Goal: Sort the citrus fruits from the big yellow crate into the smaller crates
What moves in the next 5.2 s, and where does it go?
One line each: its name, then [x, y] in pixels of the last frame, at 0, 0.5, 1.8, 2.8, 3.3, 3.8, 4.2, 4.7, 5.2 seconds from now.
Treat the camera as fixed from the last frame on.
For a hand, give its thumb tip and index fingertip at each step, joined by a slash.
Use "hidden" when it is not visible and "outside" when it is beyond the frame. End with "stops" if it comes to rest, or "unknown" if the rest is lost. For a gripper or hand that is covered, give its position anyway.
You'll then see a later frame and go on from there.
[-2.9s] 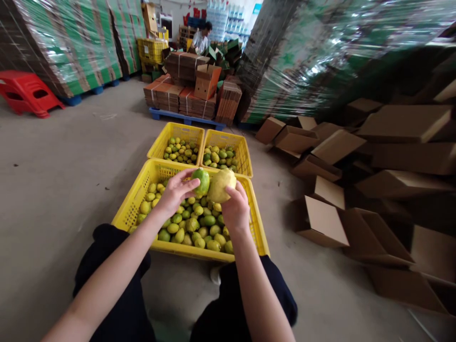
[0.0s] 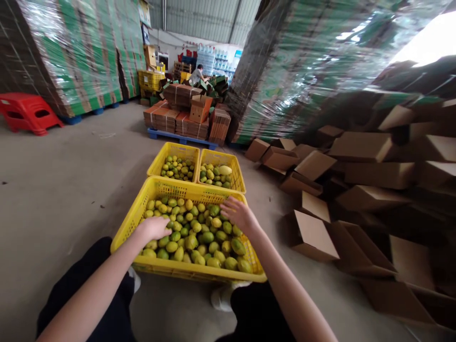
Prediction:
large yellow-green lemon: hidden hidden hidden [173, 193] [169, 175] [191, 191] [196, 200] [181, 187] [191, 199]
small yellow lemon: hidden hidden hidden hidden [186, 207] [219, 199] [216, 195] [213, 197] [201, 207]
right hand: [231, 199]/[229, 198] [220, 251]/[217, 248] [181, 242]/[183, 235] [199, 235]/[194, 224] [184, 205]/[185, 209] [225, 194]/[212, 200] [208, 203]/[215, 187] [222, 188]/[207, 195] [203, 195]/[197, 196]

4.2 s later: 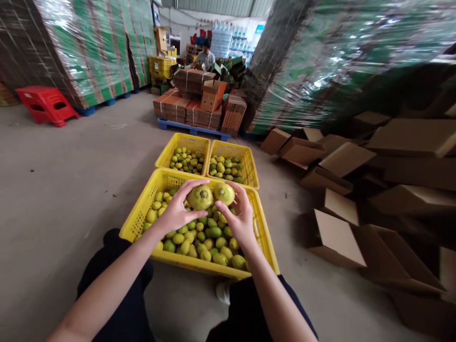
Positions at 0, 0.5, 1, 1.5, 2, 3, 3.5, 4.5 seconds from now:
large yellow-green lemon: [200, 198] [184, 182] [196, 196] [211, 210] [226, 206] [230, 201] [223, 206] [219, 199]
small yellow lemon: [224, 194] [220, 195] [207, 205] [207, 197] [207, 189] [202, 195] [191, 195] [199, 194]
left hand: [209, 213]/[208, 183] [178, 171]/[193, 178] [192, 184]/[203, 186] [204, 186]/[208, 188] [214, 198]/[208, 181] [197, 190]/[209, 182] [193, 181]/[200, 183] [196, 185]/[202, 187]
right hand: [214, 202]/[223, 184] [231, 186]/[214, 193] [210, 192]/[203, 192] [214, 206]/[203, 190] [232, 193]/[221, 192] [235, 193]/[232, 190] [228, 192]/[222, 194] [222, 189]/[219, 190]

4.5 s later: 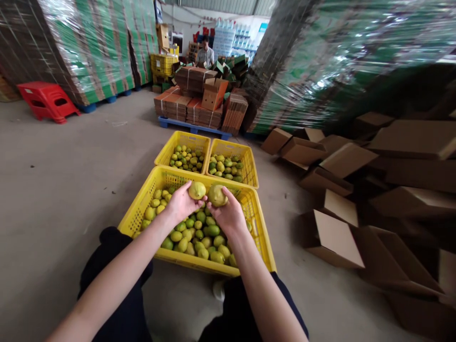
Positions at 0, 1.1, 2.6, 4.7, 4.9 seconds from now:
large yellow-green lemon: [217, 196] [213, 192] [218, 205] [221, 294] [236, 203]
left hand: [194, 181]/[201, 184] [197, 184]/[200, 177] [196, 179]/[199, 188] [166, 233]/[164, 240] [165, 232]/[164, 237]
right hand: [220, 186]/[217, 187] [205, 198]/[214, 184] [227, 187]/[218, 190] [219, 276]/[221, 273] [256, 192]/[250, 196]

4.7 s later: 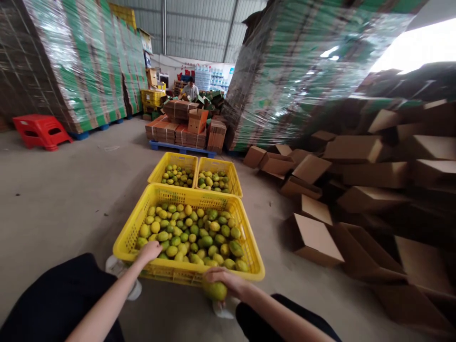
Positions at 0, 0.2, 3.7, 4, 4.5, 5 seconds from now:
large yellow-green lemon: [215, 289] [222, 207] hidden hidden hidden hidden
left hand: [161, 246]/[160, 253] [160, 245]/[159, 251] [187, 214]/[187, 211] [186, 216]/[188, 213] [190, 217]/[187, 213] unknown
right hand: [212, 273]/[214, 269] [236, 195]/[231, 200] unknown

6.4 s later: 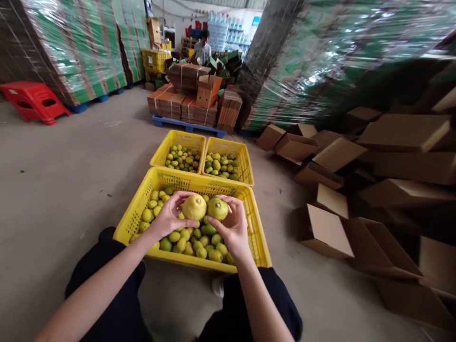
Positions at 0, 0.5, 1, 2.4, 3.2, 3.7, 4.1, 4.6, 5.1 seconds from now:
elongated yellow-green lemon: [218, 208] [210, 212] hidden [187, 192] [186, 200] stops
large ridged yellow lemon: [194, 207] [190, 213] [190, 212] [214, 202] [217, 209] [211, 215] stops
left hand: [196, 224]/[194, 196] [190, 196]/[195, 201] [186, 195]/[195, 196] [197, 200]/[187, 182] [186, 189]/[192, 193] [184, 194]/[194, 194] [186, 192]/[186, 193] [181, 194]/[190, 193] [185, 195]/[193, 193]
right hand: [209, 217]/[223, 202] [211, 202]/[208, 206] [195, 207]/[196, 197] [207, 208]/[218, 194] [226, 196]/[213, 198] [217, 200]/[215, 203] [215, 199]/[211, 202] stops

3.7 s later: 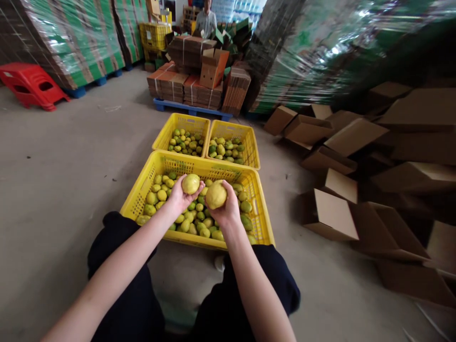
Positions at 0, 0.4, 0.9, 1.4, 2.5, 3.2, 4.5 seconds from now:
elongated yellow-green lemon: [190, 183] [190, 186] [190, 185] [192, 183] [195, 181] [202, 180] [195, 191]
large ridged yellow lemon: [216, 196] [216, 195] [219, 192] [216, 193] [216, 193] [226, 187] [214, 196]
left hand: [188, 175]/[198, 175] [191, 172]/[190, 173] [185, 175]/[195, 174] [189, 176]/[197, 174] [191, 174]/[195, 171] [204, 189]/[194, 170] [194, 177]/[199, 180]
right hand: [223, 181]/[220, 183] [221, 180]/[216, 182] [224, 183]/[213, 181] [221, 183]/[213, 183] [220, 182]/[215, 182] [215, 192]/[230, 178] [220, 183]/[218, 185]

